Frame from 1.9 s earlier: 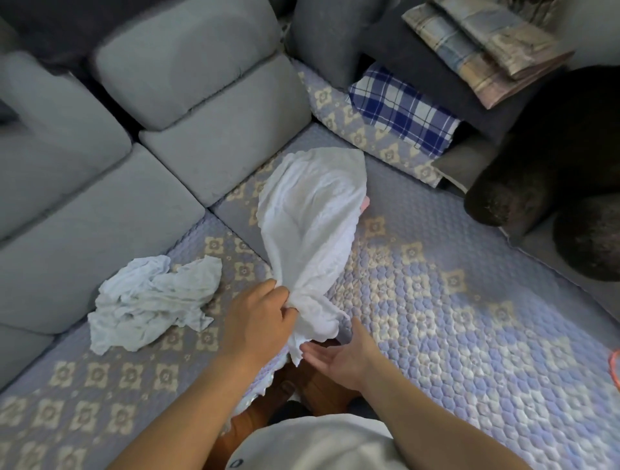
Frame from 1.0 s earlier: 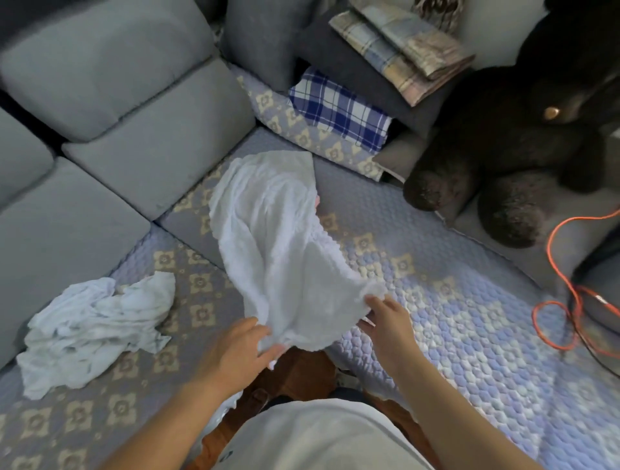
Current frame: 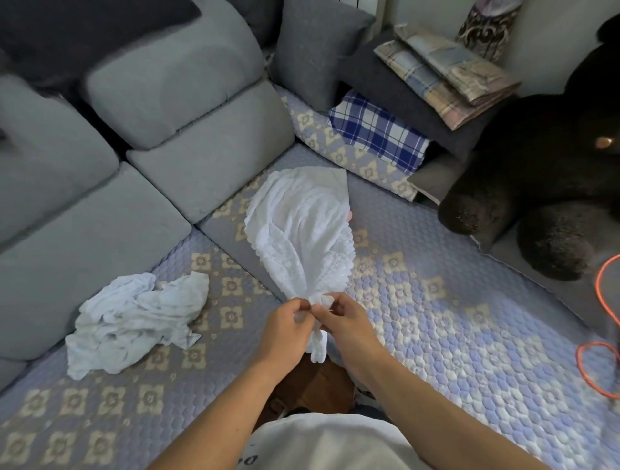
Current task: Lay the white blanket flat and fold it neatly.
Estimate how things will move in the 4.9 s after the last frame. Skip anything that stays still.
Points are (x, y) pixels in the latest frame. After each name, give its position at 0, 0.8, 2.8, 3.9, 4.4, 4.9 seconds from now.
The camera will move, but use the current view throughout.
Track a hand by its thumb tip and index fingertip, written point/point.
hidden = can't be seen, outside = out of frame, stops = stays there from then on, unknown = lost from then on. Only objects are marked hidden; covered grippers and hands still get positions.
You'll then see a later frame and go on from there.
white embossed blanket: (302, 240) (301, 239) (303, 279) (282, 243) stops
left hand: (314, 307)/(319, 310) (308, 309)/(308, 318) (142, 403)/(153, 404) (276, 308)/(279, 312) (286, 322)/(293, 318) (292, 294)/(288, 308)
right hand: (311, 304)/(312, 302) (316, 320)/(310, 305) (489, 354)/(484, 347) (294, 310)/(293, 308) (292, 323)/(288, 321) (294, 321)/(275, 310)

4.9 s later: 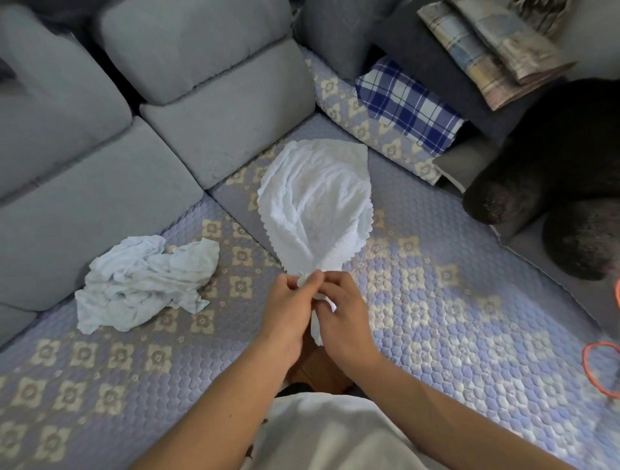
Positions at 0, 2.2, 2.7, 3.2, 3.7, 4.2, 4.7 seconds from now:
white embossed blanket: (316, 213) (253, 44) hidden outside outside outside (294, 287)
right hand: (320, 297)/(301, 284) outside unknown

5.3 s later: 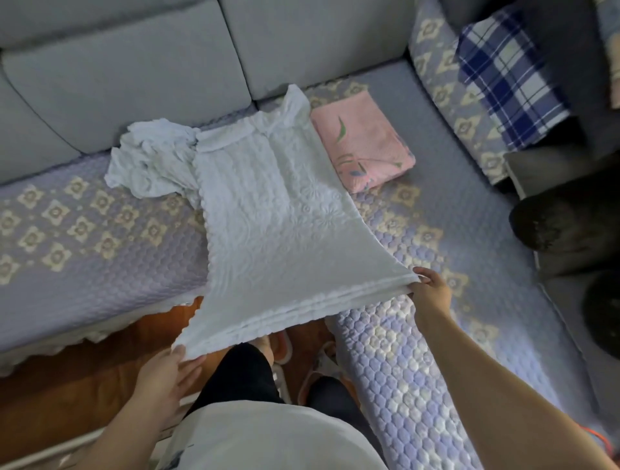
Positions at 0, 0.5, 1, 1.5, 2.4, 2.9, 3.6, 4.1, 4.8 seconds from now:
white embossed blanket: (281, 233) (278, 225) (282, 222) (283, 219) (286, 224) (287, 227) (286, 233) (277, 213) hidden
left hand: (185, 348)/(188, 347) (181, 338)/(178, 336) (181, 338)/(183, 334) (178, 335)/(180, 331) (186, 341)/(188, 337) (189, 350)/(191, 348) (185, 357)/(189, 355) (162, 323)/(163, 314) unknown
right hand: (412, 290)/(411, 273) (419, 278)/(415, 274) (421, 279)/(414, 267) (423, 270)/(422, 274) (433, 278)/(425, 275) (434, 276)/(426, 261) (426, 299)/(416, 286) (445, 273)/(429, 269) unknown

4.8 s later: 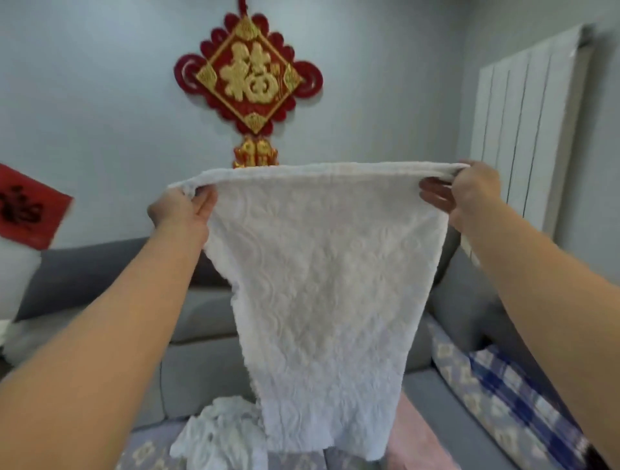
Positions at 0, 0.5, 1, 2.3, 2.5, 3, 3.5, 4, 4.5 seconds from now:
white embossed blanket: (329, 296) (354, 242) (350, 284) outside outside outside outside (384, 392) (324, 261)
left hand: (185, 203)/(194, 189) (202, 99)/(206, 80) (270, 201)/(275, 193) outside outside outside outside (285, 354)/(288, 343) (194, 180)/(190, 159)
right hand: (464, 180)/(452, 167) (542, 65)/(536, 37) (454, 205)/(446, 204) outside outside outside outside (535, 389)/(535, 378) (442, 163)/(445, 156)

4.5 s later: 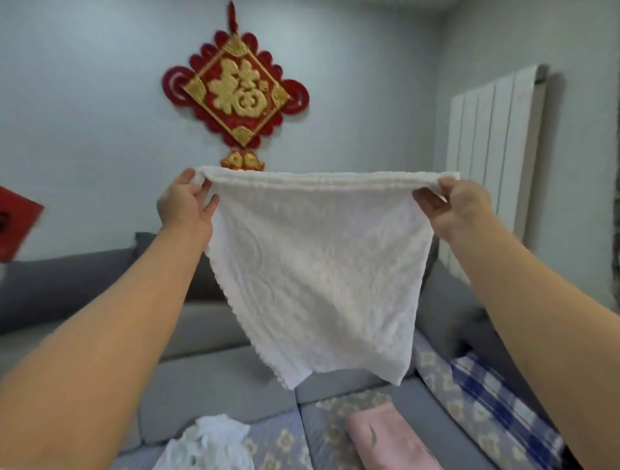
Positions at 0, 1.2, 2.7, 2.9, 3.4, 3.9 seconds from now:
white embossed blanket: (325, 271) (107, 275) (235, 419) (278, 437) (325, 464) (266, 467)
left hand: (199, 192)/(195, 171) outside (253, 327)/(259, 327) (302, 359)/(306, 356) (359, 408)/(361, 392) outside
right hand: (436, 181)/(438, 175) (185, 195)/(185, 184) (321, 400)/(323, 400) (366, 439)/(367, 438) outside outside

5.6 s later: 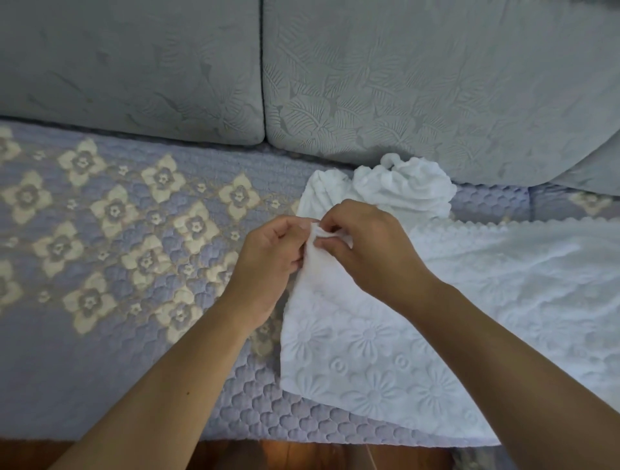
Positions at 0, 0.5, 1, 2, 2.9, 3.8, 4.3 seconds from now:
white embossed blanket: (465, 325) (452, 325) (451, 322) (379, 326) (396, 324) (361, 300) (354, 294)
left hand: (310, 223)/(323, 225) (310, 340)/(299, 321) (318, 431)/(330, 417) (202, 434)/(206, 426) (192, 338)/(184, 342) (241, 207)/(233, 194) (229, 208)/(220, 200)
right hand: (320, 237)/(326, 231) (353, 181)/(357, 186) (348, 138)/(356, 149) (238, 166)/(249, 181) (312, 268)/(309, 240) (304, 219)/(311, 203) (315, 219)/(317, 210)

